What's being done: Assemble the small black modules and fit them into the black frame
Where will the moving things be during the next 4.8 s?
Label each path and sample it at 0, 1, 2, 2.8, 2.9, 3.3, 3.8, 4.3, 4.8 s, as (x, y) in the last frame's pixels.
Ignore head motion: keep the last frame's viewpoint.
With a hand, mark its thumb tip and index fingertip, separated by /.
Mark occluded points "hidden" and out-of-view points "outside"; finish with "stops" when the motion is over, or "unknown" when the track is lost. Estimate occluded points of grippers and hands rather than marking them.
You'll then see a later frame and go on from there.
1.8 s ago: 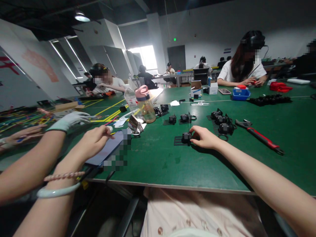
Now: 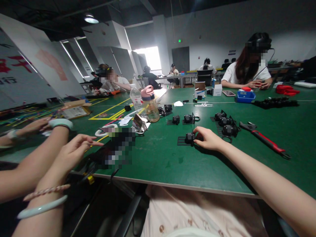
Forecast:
left hand: (91, 143)/(94, 141) (105, 143)/(99, 131) (194, 147)/(198, 131) (193, 146)/(193, 136) stops

